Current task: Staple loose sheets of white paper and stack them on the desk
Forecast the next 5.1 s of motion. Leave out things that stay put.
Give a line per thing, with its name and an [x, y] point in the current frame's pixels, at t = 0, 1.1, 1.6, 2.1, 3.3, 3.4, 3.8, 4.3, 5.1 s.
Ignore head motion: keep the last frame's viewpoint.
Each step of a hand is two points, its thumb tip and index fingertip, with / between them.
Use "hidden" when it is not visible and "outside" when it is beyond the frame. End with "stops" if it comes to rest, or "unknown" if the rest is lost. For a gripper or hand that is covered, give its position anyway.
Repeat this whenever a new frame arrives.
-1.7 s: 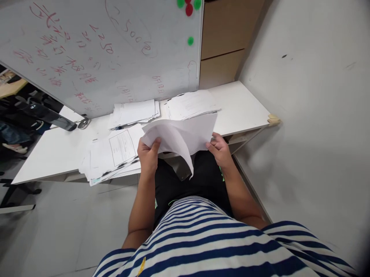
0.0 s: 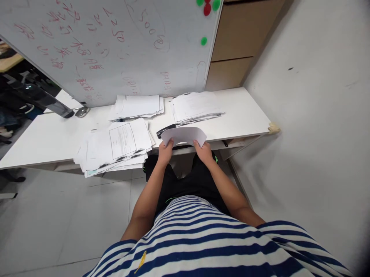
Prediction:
black stapler: [165, 130] [171, 133] [171, 134] [171, 135] [171, 135] [171, 135] [173, 134] [172, 134] [170, 133]
set of white paper sheets: [184, 135] [196, 145] [194, 146] [191, 146] [193, 145] [192, 145] [191, 144] [207, 138] [200, 134]
left hand: [173, 139]/[173, 139] [170, 135]/[168, 131] [170, 135]/[168, 132] [171, 136]/[170, 133] [178, 123]/[175, 122] [178, 123]/[175, 122] [174, 120]/[171, 116] [175, 135]/[170, 132] [172, 134]/[168, 132]
right hand: [194, 142]/[193, 143] [207, 153]/[205, 156] [204, 153]/[204, 156] [201, 149]/[201, 151] [207, 152]/[204, 151] [207, 152]/[204, 151] [203, 155]/[201, 153] [222, 146]/[220, 146] [212, 144]/[213, 144]

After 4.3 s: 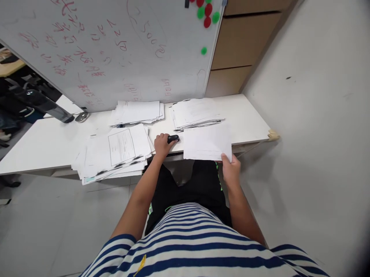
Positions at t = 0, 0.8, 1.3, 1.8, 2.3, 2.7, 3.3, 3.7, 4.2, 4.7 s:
set of white paper sheets: [208, 144] [200, 140] [135, 103] [142, 111] stops
set of white sheets with printed text: hidden hidden hidden hidden [196, 111] [197, 110] [198, 109] [200, 106] [198, 108] [185, 119]
left hand: [175, 140]/[170, 137] [172, 139]/[168, 137] [175, 141]/[170, 139] [177, 141]/[170, 140] [176, 141]/[169, 139] [176, 141]/[169, 139] [176, 140]/[170, 138] [176, 141]/[170, 139] [176, 140]/[170, 138] [170, 135]/[163, 129]
right hand: [223, 153]/[220, 152] [213, 150]/[213, 150] [147, 108]/[149, 107] [163, 114]/[164, 109] [188, 121]/[193, 114] [191, 119]/[193, 114] [198, 119]/[199, 110] [203, 116]/[202, 113] [203, 114]/[200, 118] [197, 124]/[198, 127]

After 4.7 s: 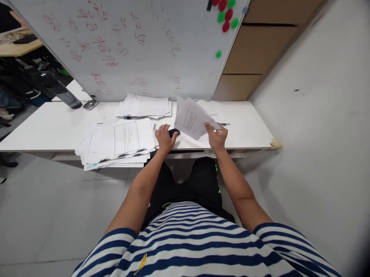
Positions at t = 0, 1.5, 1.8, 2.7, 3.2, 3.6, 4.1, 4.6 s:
black stapler: [173, 132] [168, 135] [168, 135] [174, 134] [177, 138] stops
set of white sheets with printed text: [194, 118] [193, 129] [189, 126] [221, 155] [203, 154] [200, 156] [206, 157] [195, 154]
left hand: [176, 133]/[170, 126] [186, 137]/[183, 135] [184, 137]/[182, 136] [175, 136]/[172, 131] [179, 141]/[179, 134] [181, 142]/[181, 136] stops
right hand: [206, 123]/[205, 127] [200, 139]/[200, 136] [203, 143]/[210, 138] [225, 168]/[225, 165] [219, 164]/[218, 160] [217, 165]/[215, 161] [221, 165]/[219, 163] [211, 162]/[209, 158]

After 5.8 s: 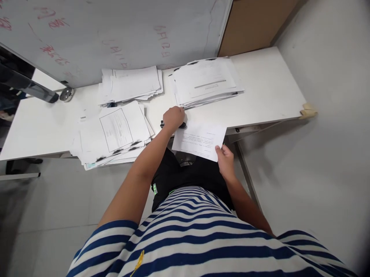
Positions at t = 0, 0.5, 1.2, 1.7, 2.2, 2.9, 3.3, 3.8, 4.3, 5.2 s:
black stapler: [175, 125] [174, 123] [171, 115] [172, 117] [170, 121] [172, 116] stops
set of white sheets with printed text: [199, 140] [199, 139] [213, 133] [165, 97] [135, 85] [132, 83] stops
set of white paper sheets: hidden hidden hidden hidden [198, 84] [201, 81] [203, 78] [203, 78] [206, 80] [198, 103]
left hand: [183, 107]/[180, 116] [181, 120]/[175, 121] [174, 117]/[166, 118] [175, 120]/[168, 119] [176, 121]/[169, 118] [178, 118]/[168, 118] [177, 117]/[167, 117] [177, 117]/[168, 117] [177, 117]/[168, 117] [176, 117]/[168, 108]
right hand: [216, 146]/[213, 145] [218, 148]/[214, 149] [233, 146]/[230, 147] [185, 92]/[185, 101] [144, 85]/[148, 78] [197, 92]/[202, 84] [207, 97]/[210, 81] [200, 90]/[204, 83] [200, 95]/[203, 84] [221, 110]/[215, 108]

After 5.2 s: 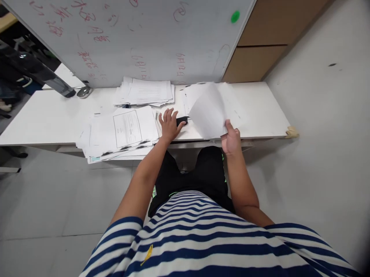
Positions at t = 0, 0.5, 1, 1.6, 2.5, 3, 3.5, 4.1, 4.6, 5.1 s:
black stapler: [180, 121] [172, 124] [172, 124] [172, 124] [172, 124] [172, 124] [172, 124] [172, 124] [181, 122] [175, 123]
set of white paper sheets: [208, 112] [210, 124] [200, 118] [205, 114] [196, 110] [195, 111] [199, 112] [228, 126] [215, 131] [215, 129]
left hand: [185, 123]/[179, 115] [194, 128]/[191, 125] [196, 130]/[193, 127] [193, 124]/[193, 122] [190, 124]/[190, 125] [190, 124]/[190, 124] [200, 131]/[198, 130] [190, 125]/[186, 120] [187, 128]/[181, 116] [195, 125]/[193, 125]

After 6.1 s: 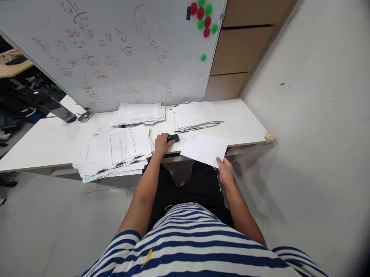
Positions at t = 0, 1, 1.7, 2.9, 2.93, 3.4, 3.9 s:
set of white paper sheets: [205, 149] [190, 151] [191, 151] [207, 149] [207, 149] [189, 141] [144, 111]
left hand: [173, 140]/[170, 137] [175, 125]/[174, 127] [179, 130]/[175, 128] [171, 138]/[169, 140] stops
right hand: [216, 156]/[215, 157] [204, 156]/[203, 158] [204, 156]/[203, 157] [221, 157]/[220, 155] [221, 157]/[220, 154] [202, 147]/[202, 147] [157, 117]/[160, 111]

